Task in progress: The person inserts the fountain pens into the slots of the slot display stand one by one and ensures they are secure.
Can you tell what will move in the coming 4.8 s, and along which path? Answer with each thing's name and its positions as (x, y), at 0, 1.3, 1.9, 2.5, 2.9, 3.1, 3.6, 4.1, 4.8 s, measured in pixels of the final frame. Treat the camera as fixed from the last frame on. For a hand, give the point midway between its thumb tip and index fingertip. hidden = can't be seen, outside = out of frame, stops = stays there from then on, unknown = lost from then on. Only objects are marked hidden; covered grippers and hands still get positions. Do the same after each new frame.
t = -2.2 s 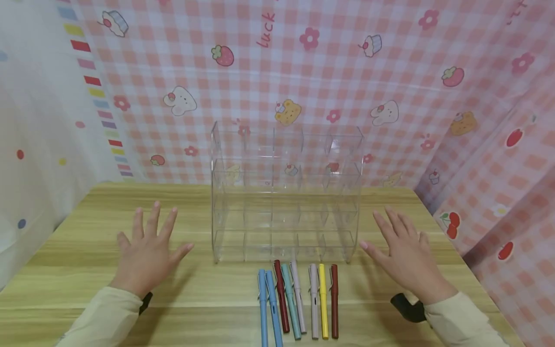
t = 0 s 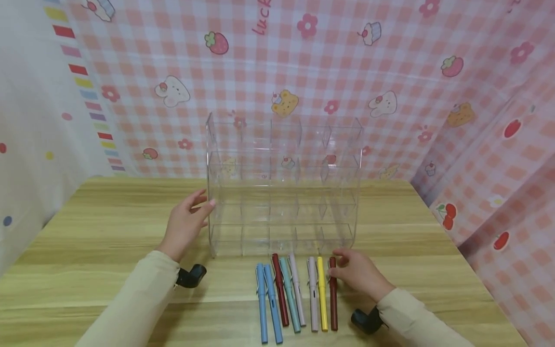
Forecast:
dark red fountain pen: (334, 293) (340, 293) (350, 249) (345, 184) (343, 141) (342, 127) (332, 108) (315, 116) (305, 123)
right hand: (326, 258) (329, 253) (348, 211) (358, 154) (366, 119) (366, 109) (355, 98) (334, 103) (321, 110)

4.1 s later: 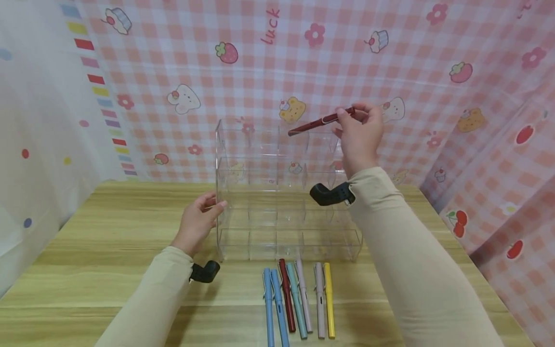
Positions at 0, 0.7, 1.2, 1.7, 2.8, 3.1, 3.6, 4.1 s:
dark red fountain pen: (322, 121) (313, 129) (308, 130) stops
right hand: (341, 109) (328, 116) (324, 118) (328, 117) (343, 191) (342, 217) (334, 252) (327, 263)

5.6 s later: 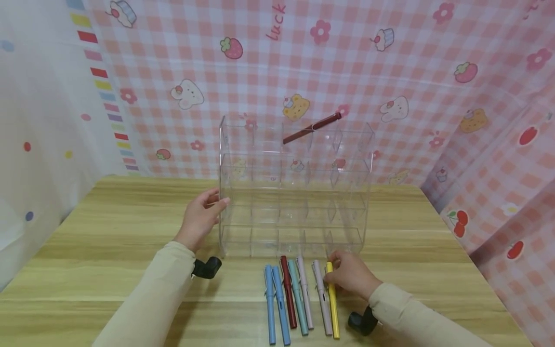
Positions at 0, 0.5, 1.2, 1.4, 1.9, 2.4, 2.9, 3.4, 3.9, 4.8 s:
yellow fountain pen: (333, 300) (336, 301) (341, 277) (344, 259) (357, 209) (368, 161) (377, 128) (371, 118) (350, 125) (342, 127)
right hand: (322, 268) (325, 265) (337, 239) (345, 225) (369, 181) (388, 141) (402, 115) (394, 108) (369, 115) (355, 116)

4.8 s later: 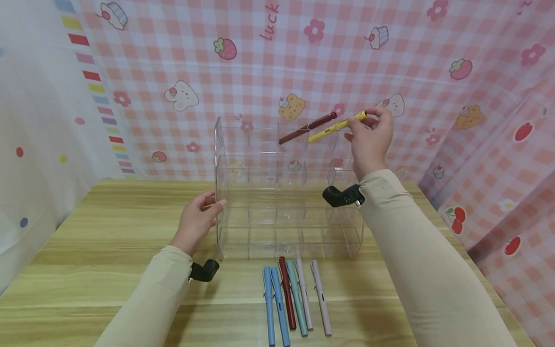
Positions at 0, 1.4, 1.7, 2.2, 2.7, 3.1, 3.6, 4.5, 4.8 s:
right hand: (351, 115) (371, 130) (370, 158) (347, 209) (327, 244) (316, 258) (310, 262) (309, 266) (312, 258)

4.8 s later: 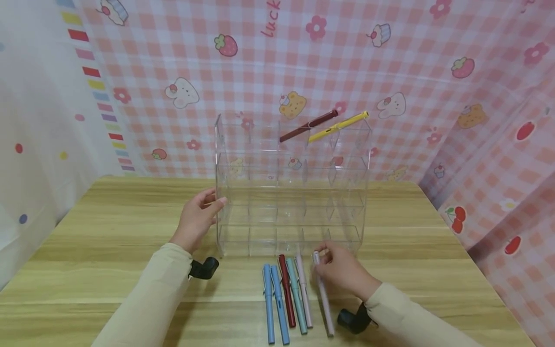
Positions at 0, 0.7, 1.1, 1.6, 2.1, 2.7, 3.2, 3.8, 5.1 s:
pale lilac fountain pen: (323, 293) (326, 243) (333, 201) (331, 167) (326, 154) (313, 161) (309, 164) stops
right hand: (312, 257) (332, 212) (347, 180) (354, 154) (346, 144) (330, 152) (324, 155) (322, 157) (314, 228)

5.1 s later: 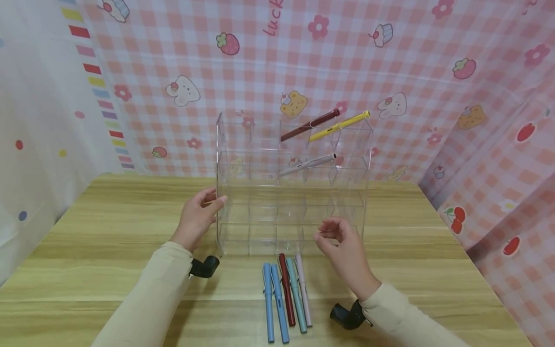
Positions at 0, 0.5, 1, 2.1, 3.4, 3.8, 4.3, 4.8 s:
pale lilac fountain pen: (304, 289) (304, 289) (304, 289) (306, 293) (310, 295) (313, 284) (324, 249) (346, 209)
right hand: (314, 227) (304, 252) (300, 259) (296, 261) (296, 259) (305, 246) (326, 216) (356, 184)

